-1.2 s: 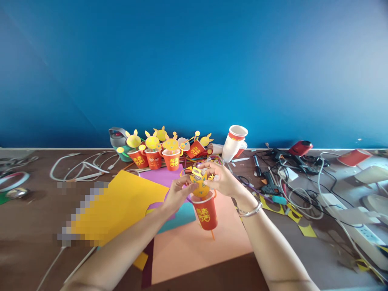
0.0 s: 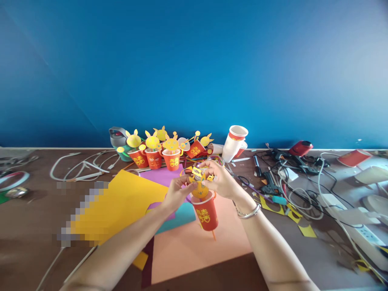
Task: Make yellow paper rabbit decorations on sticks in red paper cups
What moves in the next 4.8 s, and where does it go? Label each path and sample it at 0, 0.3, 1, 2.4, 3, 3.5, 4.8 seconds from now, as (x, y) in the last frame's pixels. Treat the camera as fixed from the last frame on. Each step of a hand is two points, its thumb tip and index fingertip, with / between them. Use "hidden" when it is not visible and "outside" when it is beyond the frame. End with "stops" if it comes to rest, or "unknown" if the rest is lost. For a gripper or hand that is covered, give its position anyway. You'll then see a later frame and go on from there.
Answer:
red paper cup with yellow rabbit on a stick: (205, 209) (205, 207) (204, 209) (200, 202) (196, 205) stops
small white glue bottle with blue label: hidden hidden hidden (210, 173) (185, 172) (184, 172) (183, 184)
left hand: (198, 182)/(195, 188) (197, 181)/(193, 187) (197, 182)/(193, 186) (197, 184)/(196, 173) (186, 175)/(187, 167) (180, 172)/(184, 162) (178, 174)/(189, 172)
right hand: (204, 182)/(199, 168) (203, 182)/(202, 170) (197, 180)/(204, 186) (207, 178)/(211, 175) (196, 167)/(192, 184) (197, 171)/(193, 182) (208, 182)/(198, 171)

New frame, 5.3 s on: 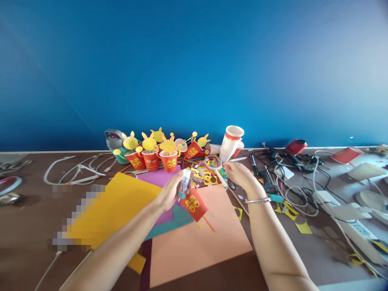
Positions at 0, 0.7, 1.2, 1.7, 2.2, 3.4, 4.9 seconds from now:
small white glue bottle with blue label: (184, 184) (176, 177) (176, 177) (181, 176) (179, 171) (184, 175) hidden
left hand: (185, 171)/(194, 174) (177, 167)/(181, 168) (177, 166)/(178, 169) (179, 168)/(183, 168) (175, 168)/(176, 164) (184, 174)/(181, 169) (173, 166)/(171, 163)
right hand: (227, 168)/(222, 170) (231, 169)/(227, 173) (216, 173)/(215, 176) (211, 171)/(208, 171) (185, 180)/(186, 182) (184, 187)/(182, 181) (222, 165)/(226, 165)

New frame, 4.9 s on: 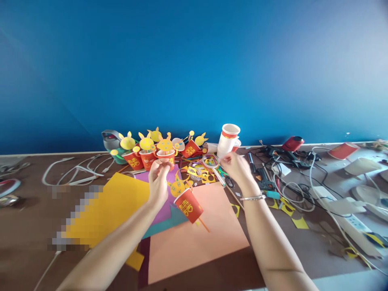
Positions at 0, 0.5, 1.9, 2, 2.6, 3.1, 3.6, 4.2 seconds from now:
red paper cup with yellow rabbit on a stick: (189, 205) (186, 191) (180, 202) (181, 202) (163, 187) (158, 187) (159, 189) (166, 196)
left hand: (169, 165)/(167, 162) (162, 165)/(154, 159) (186, 200)/(183, 179) (186, 200)/(184, 181) (161, 181)/(164, 175) (154, 180)/(160, 177) (158, 181)/(160, 176) (168, 187)/(168, 173)
right hand: (219, 163)/(223, 163) (184, 195)/(187, 174) (182, 180)/(184, 178) (182, 180)/(184, 179) (195, 182)/(194, 185) (183, 184)/(178, 182) (182, 183)/(180, 181) (188, 170)/(192, 173)

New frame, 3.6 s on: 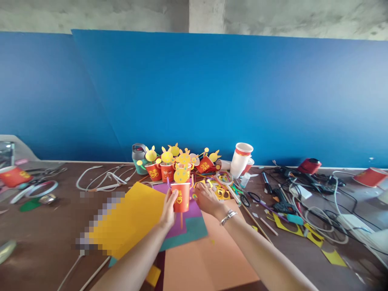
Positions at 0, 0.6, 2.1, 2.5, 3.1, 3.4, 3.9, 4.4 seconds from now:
red paper cup with yellow rabbit on a stick: (181, 196) (188, 203) (192, 204) (190, 207) (196, 212) (196, 211) stops
white tape roll: (224, 177) (224, 177) (224, 177) (224, 177) (224, 177) (224, 177) (215, 173) (217, 172)
small yellow paper paw cutout: hidden (207, 188) (211, 185) (209, 183) (199, 198) (205, 200) hidden hidden
left hand: (178, 191)/(178, 187) (187, 197)/(186, 185) (192, 196)/(188, 185) (192, 199)/(182, 187) (197, 204)/(199, 199) (199, 209)/(203, 200) (206, 203)/(204, 180) (208, 190)/(213, 174)
right hand: (197, 197)/(195, 195) (207, 181)/(209, 185) (210, 182)/(210, 184) (209, 185)/(208, 185) (199, 200)/(199, 203) (230, 186)/(223, 177) (215, 179)/(214, 181) (212, 179)/(213, 183)

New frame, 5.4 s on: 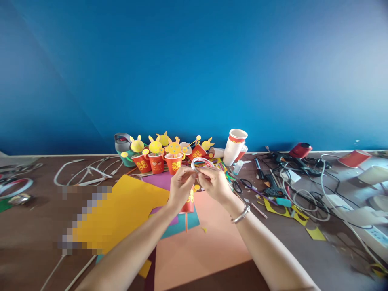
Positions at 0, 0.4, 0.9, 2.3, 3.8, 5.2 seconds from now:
small white glue bottle with blue label: (237, 168) (237, 168) (237, 168) (237, 168) (240, 164) (205, 177)
white tape roll: (202, 166) (219, 160) hidden hidden (225, 171) (225, 171)
small yellow paper paw cutout: hidden (191, 169) (200, 171) stops
left hand: (196, 174)/(196, 174) (191, 167)/(189, 169) (201, 176)/(201, 171) (203, 177)/(197, 162) (198, 174)/(196, 177) (197, 179)/(199, 179)
right hand: (199, 174)/(199, 183) (216, 162)/(214, 169) (208, 165)/(207, 170) (203, 175)/(202, 177) (236, 164)/(246, 156) (203, 179)/(201, 176)

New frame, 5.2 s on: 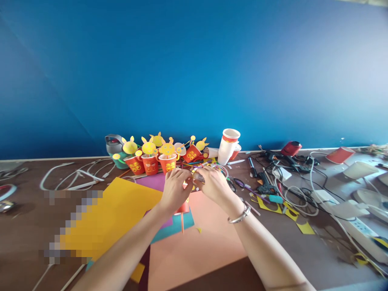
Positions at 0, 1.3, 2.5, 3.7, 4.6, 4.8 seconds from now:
small white glue bottle with blue label: (199, 177) (233, 163) (232, 168) stops
right hand: (197, 179)/(195, 177) (233, 166)/(235, 162) (199, 171)/(195, 170) (193, 176)/(195, 178) (194, 174)/(193, 178) (197, 176)/(195, 182)

